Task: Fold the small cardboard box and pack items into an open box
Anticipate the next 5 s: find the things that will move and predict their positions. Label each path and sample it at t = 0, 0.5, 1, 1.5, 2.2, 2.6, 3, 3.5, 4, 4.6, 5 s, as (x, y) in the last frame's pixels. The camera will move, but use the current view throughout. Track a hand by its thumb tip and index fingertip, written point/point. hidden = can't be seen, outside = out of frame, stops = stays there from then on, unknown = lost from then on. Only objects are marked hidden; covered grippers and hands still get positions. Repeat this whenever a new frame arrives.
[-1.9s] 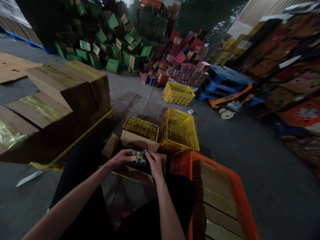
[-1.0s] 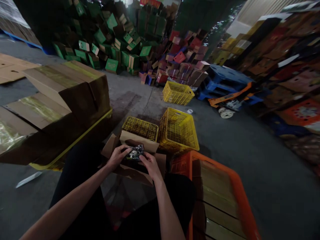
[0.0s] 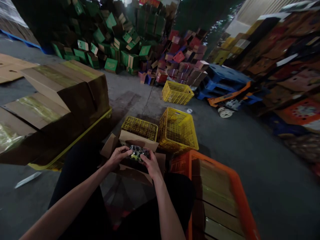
left hand: (132, 150)/(131, 153) (133, 153)/(135, 151) (128, 145)/(132, 142) (134, 152)/(135, 146) (130, 147)/(130, 150) (130, 146)/(132, 144) (133, 153)/(134, 147) (133, 151)/(136, 149) (134, 152)/(135, 154) (132, 149)/(130, 155) (132, 150)/(133, 151)
right hand: (142, 155)/(144, 148) (142, 154)/(144, 146) (142, 153)/(141, 148) (145, 150)/(142, 151) (140, 155)/(141, 147) (141, 154)/(138, 150) (146, 151)/(142, 147) (144, 152)/(140, 152) (145, 151)/(141, 152) (137, 158)/(137, 150) (140, 155)/(140, 148)

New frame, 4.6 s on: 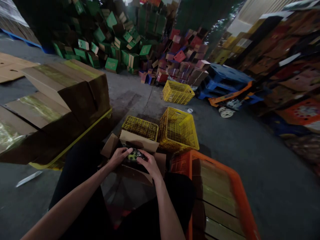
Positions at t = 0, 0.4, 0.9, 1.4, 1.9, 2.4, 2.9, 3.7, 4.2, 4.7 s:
clear plastic packet with green and black contents: (134, 156) (136, 153) (137, 153) (138, 153) (131, 147) (121, 153) (123, 157) (126, 154) hidden hidden
left hand: (132, 149)/(131, 155) (133, 150)/(134, 151) (132, 150)/(133, 150) (133, 151)/(135, 150) (125, 146)/(126, 145) (117, 147)/(118, 147) (118, 144)/(122, 146) (118, 145)/(120, 143) (122, 161)/(124, 156) unknown
right hand: (138, 158)/(137, 150) (140, 155)/(141, 148) (145, 152)/(143, 149) (145, 152)/(144, 148) (145, 162)/(144, 156) (141, 169)/(140, 164) (132, 156)/(131, 148) (139, 150)/(136, 147) (141, 165)/(146, 156) (141, 165)/(146, 156)

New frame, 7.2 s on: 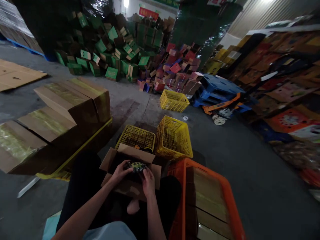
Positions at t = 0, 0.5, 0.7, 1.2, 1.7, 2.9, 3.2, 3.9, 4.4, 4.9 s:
left hand: (133, 168)/(132, 161) (130, 169)/(132, 161) (130, 169)/(131, 162) (130, 166)/(130, 168) (129, 166)/(129, 170) (132, 170)/(133, 164) (134, 173)/(133, 166) (133, 173)/(132, 164) (132, 172)/(131, 168) (133, 174)/(131, 159)

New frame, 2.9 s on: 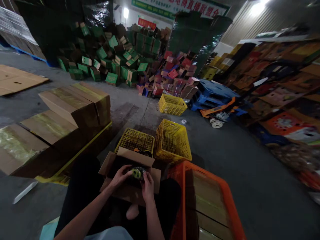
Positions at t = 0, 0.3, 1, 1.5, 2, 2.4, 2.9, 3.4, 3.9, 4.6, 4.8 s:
left hand: (132, 172)/(132, 166) (133, 174)/(133, 168) (133, 175)/(132, 166) (131, 174)/(130, 170) (132, 176)/(130, 161) (131, 173)/(132, 165) (129, 170)/(132, 167) (129, 169)/(131, 168) (129, 168)/(127, 174) (130, 169)/(130, 171) (133, 174)/(132, 167)

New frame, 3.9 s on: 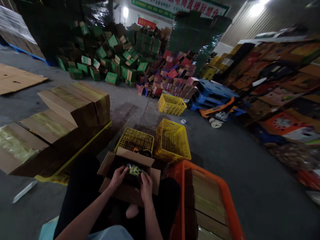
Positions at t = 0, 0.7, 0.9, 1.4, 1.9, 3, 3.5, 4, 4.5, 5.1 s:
left hand: (129, 168)/(127, 173) (129, 168)/(130, 170) (132, 173)/(131, 166) (132, 172)/(130, 162) (132, 172)/(131, 163) (133, 174)/(132, 165) (133, 172)/(134, 166) (131, 170)/(133, 166) stops
right hand: (143, 173)/(140, 170) (145, 172)/(143, 172) (145, 172)/(143, 172) (141, 174)/(140, 169) (140, 173)/(138, 171) (135, 174)/(138, 167) (138, 172)/(138, 167) stops

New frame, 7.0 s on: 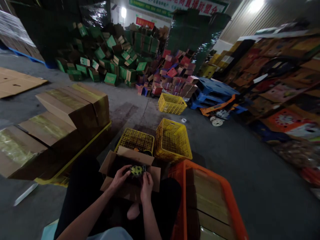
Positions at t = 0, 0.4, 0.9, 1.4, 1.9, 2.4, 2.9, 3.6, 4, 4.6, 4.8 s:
left hand: (131, 171)/(132, 166) (131, 170)/(132, 167) (131, 170)/(132, 164) (132, 172)/(132, 166) (133, 176)/(132, 164) (131, 170)/(133, 166) (130, 168)/(130, 174) (130, 169)/(131, 170) (129, 167)/(129, 170) (131, 170)/(131, 164) (133, 174)/(129, 160)

